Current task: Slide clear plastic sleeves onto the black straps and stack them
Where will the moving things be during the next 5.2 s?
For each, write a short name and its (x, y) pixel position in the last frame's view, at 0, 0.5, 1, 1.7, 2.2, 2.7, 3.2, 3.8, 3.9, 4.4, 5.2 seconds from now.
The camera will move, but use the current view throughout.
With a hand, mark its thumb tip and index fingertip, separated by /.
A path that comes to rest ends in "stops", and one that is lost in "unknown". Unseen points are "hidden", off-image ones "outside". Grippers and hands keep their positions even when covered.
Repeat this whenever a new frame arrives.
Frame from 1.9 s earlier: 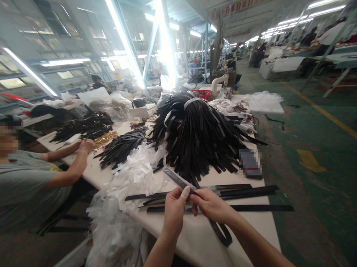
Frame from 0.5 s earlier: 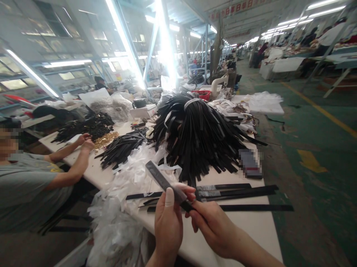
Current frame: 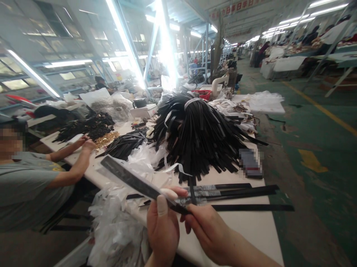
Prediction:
long black strap: (183, 210) (187, 198) (190, 195) (183, 189) (181, 187) (182, 182) (183, 181) (179, 180) (176, 176) (170, 168) (185, 195)
clear plastic sleeve: (144, 187) (161, 181) (177, 183) (172, 181) (179, 185) (182, 182) (183, 180) (187, 189) (186, 183) (170, 168) (183, 195)
left hand: (164, 200)/(178, 202) (181, 192)/(191, 193) (181, 190)/(192, 186) (187, 184)/(194, 192) (176, 179)/(183, 177) (186, 180)/(194, 185) (194, 187)/(199, 191) (185, 183)/(189, 184) (187, 183)/(191, 187) (157, 169)/(168, 166) (176, 211)/(179, 194)
right hand: (188, 217)/(185, 229) (188, 202)/(185, 211) (189, 201)/(193, 218) (189, 197)/(189, 214) (192, 197)/(195, 215) (197, 196)/(200, 212) (198, 196)/(203, 214) (205, 198)/(209, 211) (205, 186)/(206, 196) (186, 196)/(186, 198) (252, 143)/(241, 151)

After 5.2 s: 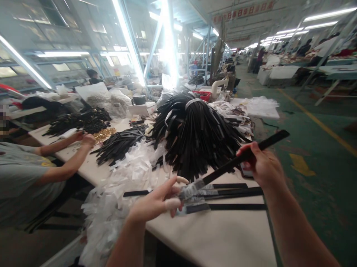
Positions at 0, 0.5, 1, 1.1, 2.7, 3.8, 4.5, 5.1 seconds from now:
long black strap: (189, 191) (197, 192) (197, 192) (197, 192) (197, 192) hidden hidden hidden
clear plastic sleeve: (187, 192) (200, 192) (200, 192) (200, 192) (200, 192) hidden hidden hidden
long black strap: hidden hidden hidden hidden (210, 172) (210, 182) (211, 187) (219, 205)
clear plastic sleeve: hidden hidden hidden hidden (155, 153) (182, 174) (182, 181) (181, 181)
left hand: (180, 207)/(182, 191) (179, 198)/(181, 186) (198, 202)/(197, 188) (195, 200)/(196, 188) (155, 152)/(154, 154) (184, 187)/(190, 191) (186, 189)/(188, 192) (183, 179)/(185, 184)
right hand: (254, 143)/(242, 151) (249, 172)/(251, 168) (209, 151)/(210, 152) (212, 151)/(212, 152) (208, 220)/(202, 218) (185, 189)/(186, 199) (189, 198)/(189, 200) (192, 200)/(187, 209)

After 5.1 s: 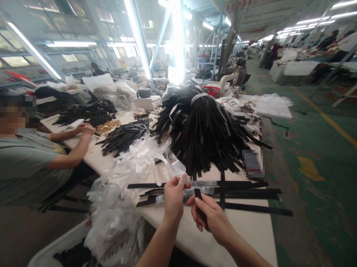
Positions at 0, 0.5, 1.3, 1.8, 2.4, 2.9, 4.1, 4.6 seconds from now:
long black strap: (222, 204) (222, 205) (189, 208) (187, 204) (192, 202) (199, 200) (174, 208) (184, 191)
clear plastic sleeve: (183, 177) (183, 173) (155, 173) (164, 175) (164, 176) (184, 185) (162, 190) (171, 177)
left hand: (186, 175)/(187, 180) (192, 180)/(193, 187) (168, 182)/(169, 184) (182, 197)/(183, 198) (181, 185)/(191, 194) (197, 191)/(207, 200) (169, 207)/(188, 217) (195, 201)/(205, 204)
right hand: (194, 196)/(189, 205) (190, 193)/(188, 202) (185, 206)/(184, 218) (188, 208)/(186, 223) (193, 207)/(190, 221) (205, 212)/(201, 227) (182, 234)/(183, 253) (208, 220)/(204, 235)

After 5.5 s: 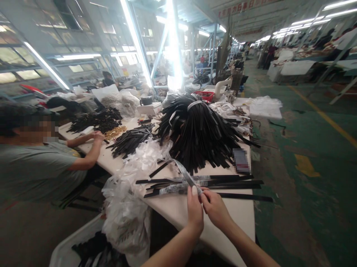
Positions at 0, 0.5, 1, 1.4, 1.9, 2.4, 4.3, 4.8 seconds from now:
long black strap: (185, 175) (183, 175) (183, 161) (190, 190) (198, 182) (197, 183) hidden hidden
clear plastic sleeve: (185, 175) (185, 177) (184, 165) (194, 188) (192, 183) (195, 183) hidden hidden
clear plastic sleeve: hidden hidden hidden hidden hidden hidden (180, 173) (186, 186)
left hand: (193, 184)/(196, 185) (193, 186)/(196, 186) (187, 171)/(190, 171) (195, 195)/(195, 197) (192, 188)/(190, 193) (186, 189)/(185, 179) (186, 178)/(185, 179) (190, 188)/(190, 190)
right hand: (201, 194)/(200, 204) (203, 197)/(202, 205) (206, 201)/(200, 199) (221, 158)/(207, 162) (248, 164)/(236, 171) (224, 179)/(225, 178) (187, 193)/(189, 193) (192, 196)/(194, 197)

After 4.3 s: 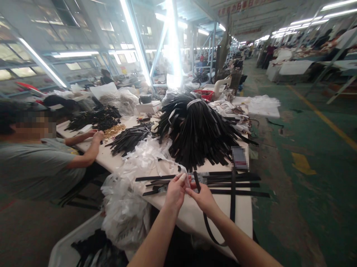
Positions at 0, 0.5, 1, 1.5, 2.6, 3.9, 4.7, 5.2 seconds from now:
long black strap: (223, 244) (225, 246) (224, 248) (223, 245) (223, 246) (234, 251) (236, 246) (235, 245)
clear plastic sleeve: (180, 169) (185, 182) (180, 177) (181, 181) (189, 183) (186, 182) (187, 185) (182, 182)
left hand: (186, 174)/(185, 175) (190, 184)/(189, 186) (192, 187)/(191, 187) (190, 187)/(189, 180) (192, 187)/(190, 189) (189, 181)/(188, 181) (190, 183)/(190, 184) (185, 179)/(185, 183)
right hand: (187, 189)/(188, 188) (191, 191)/(194, 193) (190, 194)/(193, 198) (189, 196)/(194, 195) (190, 198)/(193, 197) (197, 193)/(193, 200) (193, 194)/(190, 201) (191, 195)/(188, 201)

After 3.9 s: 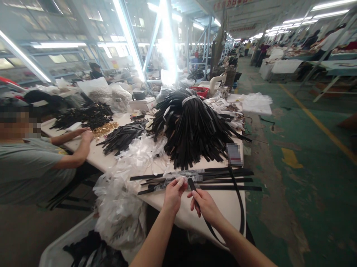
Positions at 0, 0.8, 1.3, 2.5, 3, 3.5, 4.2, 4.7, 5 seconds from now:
long black strap: (229, 245) (230, 241) (229, 239) (201, 205) (196, 200) (187, 196) (188, 194) (191, 192) (190, 191)
clear plastic sleeve: (181, 180) (183, 183) (178, 180) (161, 169) (178, 173) (162, 171) (168, 181) (179, 181) (173, 180)
left hand: (184, 179)/(184, 179) (186, 181)/(186, 182) (180, 178)/(180, 181) (174, 177)/(176, 178) (176, 172)/(181, 174) (172, 181)/(179, 182) (188, 188)/(195, 192) (193, 188)/(197, 187) (187, 182)/(196, 187)
right hand: (193, 191)/(189, 198) (188, 192)/(186, 199) (186, 192)/(183, 199) (186, 195)/(185, 204) (186, 194)/(185, 202) (185, 197)/(186, 207) (188, 196)/(191, 211) (194, 197)/(195, 211) (194, 194)/(197, 209)

